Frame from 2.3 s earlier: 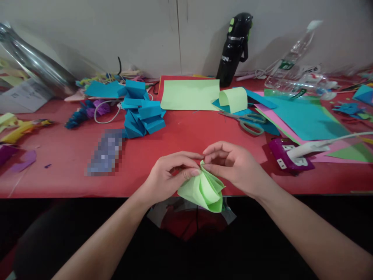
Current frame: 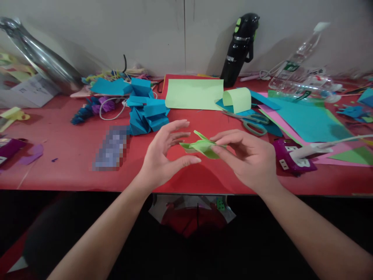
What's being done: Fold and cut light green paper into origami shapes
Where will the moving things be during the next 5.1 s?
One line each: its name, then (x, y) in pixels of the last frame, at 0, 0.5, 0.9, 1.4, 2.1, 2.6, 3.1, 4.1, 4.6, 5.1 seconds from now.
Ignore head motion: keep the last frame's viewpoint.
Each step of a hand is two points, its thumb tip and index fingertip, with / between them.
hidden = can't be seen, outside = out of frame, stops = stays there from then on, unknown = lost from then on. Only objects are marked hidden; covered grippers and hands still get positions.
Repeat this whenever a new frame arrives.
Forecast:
folded light green origami paper: (203, 147) (204, 145) (209, 152) (209, 153) (205, 153) (205, 152) (205, 151) (204, 154) (204, 153) (197, 161)
left hand: (200, 163)/(189, 125) (175, 150)/(188, 147) (201, 178)/(206, 158) (192, 147)/(190, 140) (190, 146)/(191, 143) (190, 147)/(189, 143) (189, 145)/(190, 141) (190, 145)/(190, 142) (189, 146)/(189, 140) (197, 154)/(193, 146)
right hand: (216, 147)/(217, 147) (214, 145)/(222, 128) (216, 139)/(219, 128) (215, 139)/(215, 134) (209, 148)/(207, 140) (210, 146)/(207, 140) (210, 145)/(208, 139) (213, 144)/(208, 140) (215, 144)/(211, 137) (214, 151)/(204, 160)

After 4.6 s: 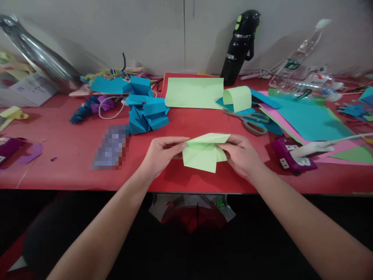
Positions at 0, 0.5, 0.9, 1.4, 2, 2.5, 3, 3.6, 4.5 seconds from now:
folded light green origami paper: (203, 152) (197, 160) (193, 146) (199, 164) (197, 159) (201, 157) (203, 158) (206, 161) (205, 163)
left hand: (188, 145)/(189, 139) (197, 153)/(192, 145) (190, 144)/(188, 140) (197, 152)/(196, 149) (190, 146)/(191, 139) (193, 150)/(193, 146) (196, 152)/(193, 146) (197, 154)/(201, 145) (198, 152)/(201, 148)
right hand: (215, 143)/(211, 136) (213, 150)/(204, 159) (207, 150)/(205, 137) (203, 153)/(199, 146) (206, 149)/(212, 144) (209, 145)/(212, 143) (212, 145)/(208, 141) (210, 146)/(212, 141) (208, 146)/(211, 144)

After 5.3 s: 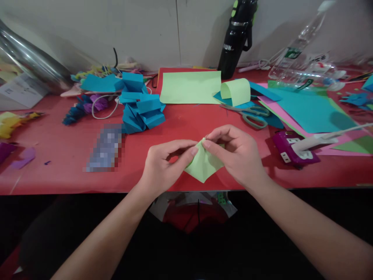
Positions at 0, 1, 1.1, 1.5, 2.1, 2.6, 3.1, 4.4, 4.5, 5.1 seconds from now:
folded light green origami paper: (203, 162) (199, 156) (199, 157) (199, 158) (199, 159) (199, 159) (198, 159) (195, 137) (196, 138) (186, 145)
left hand: (198, 153)/(200, 146) (189, 141)/(186, 135) (189, 142)/(186, 135) (191, 146)/(188, 139) (188, 143)/(187, 142) (189, 144)/(188, 138) (201, 150)/(195, 140) (183, 141)/(177, 134) (184, 142)/(179, 136) (192, 148)/(188, 139)
right hand: (204, 143)/(209, 140) (207, 139)/(206, 131) (206, 139)/(205, 134) (207, 141)/(207, 138) (206, 141)/(207, 138) (208, 140)/(208, 136) (206, 142)/(206, 137) (215, 134)/(217, 128) (216, 134)/(218, 127) (205, 143)/(207, 138)

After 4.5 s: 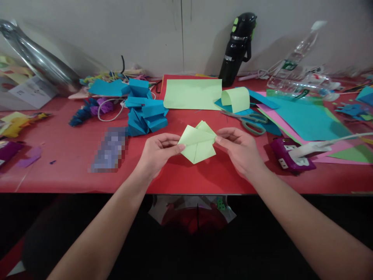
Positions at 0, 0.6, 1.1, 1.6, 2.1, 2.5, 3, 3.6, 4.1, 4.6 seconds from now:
folded light green origami paper: (198, 142) (188, 148) (188, 148) (187, 151) (189, 148) (196, 152) (194, 148) (196, 144) (201, 145) (191, 144)
left hand: (186, 146)/(181, 140) (193, 151)/(190, 143) (194, 151)/(189, 142) (195, 154)/(189, 146) (191, 148)/(185, 142) (196, 153)/(191, 147) (188, 149)/(182, 144) (185, 148)/(181, 144) (180, 141)/(182, 144) (184, 144)/(170, 145)
right hand: (216, 139)/(219, 132) (206, 147)/(208, 142) (207, 146)/(209, 143) (203, 151)/(206, 148) (207, 148)/(208, 140) (201, 151)/(202, 149) (207, 147)/(209, 140) (207, 146)/(207, 143) (222, 144)/(213, 145) (212, 146)/(205, 138)

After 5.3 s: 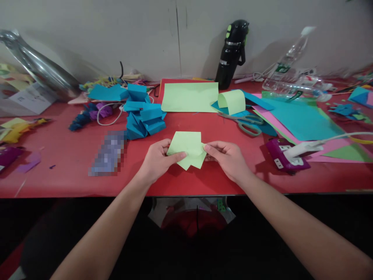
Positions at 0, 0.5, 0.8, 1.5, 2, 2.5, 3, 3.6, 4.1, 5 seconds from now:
folded light green origami paper: (188, 150) (192, 156) (196, 156) (198, 155) (199, 151) (197, 151) (200, 151) (200, 153) stops
left hand: (188, 155)/(184, 146) (188, 154)/(196, 146) (197, 170)/(206, 157) (192, 186)/(200, 174) (193, 166)/(200, 161) (191, 165)/(194, 167) (199, 165)/(203, 155) (206, 170)/(212, 155) stops
right hand: (205, 146)/(202, 148) (202, 149)/(201, 153) (205, 151)/(205, 154) (208, 148)/(210, 151) (209, 145)/(213, 150) (209, 146)/(212, 150) (209, 147)/(211, 151) (209, 147)/(211, 150) (216, 141)/(214, 142) (213, 143)/(216, 145)

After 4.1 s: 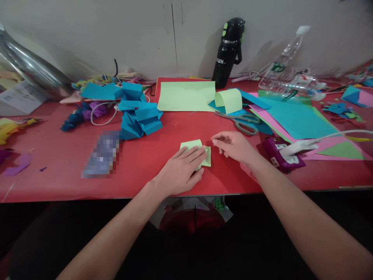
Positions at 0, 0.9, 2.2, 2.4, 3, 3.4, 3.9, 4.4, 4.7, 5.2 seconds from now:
left hand: (203, 170)/(210, 154) (203, 171)/(210, 155) (203, 171)/(209, 155) (199, 175)/(207, 159) (192, 195)/(198, 171) (190, 199)/(194, 173) (191, 184)/(188, 167) (200, 199)/(197, 172) (194, 196)/(196, 183) (191, 183)/(191, 170)
right hand: (213, 141)/(211, 142) (210, 143)/(213, 145) (207, 145)/(211, 143) (207, 145)/(211, 144) (207, 145)/(212, 144) (208, 145)/(212, 145) (207, 145)/(212, 145) (208, 145)/(212, 145) (208, 145)/(212, 145) (219, 148)/(210, 147)

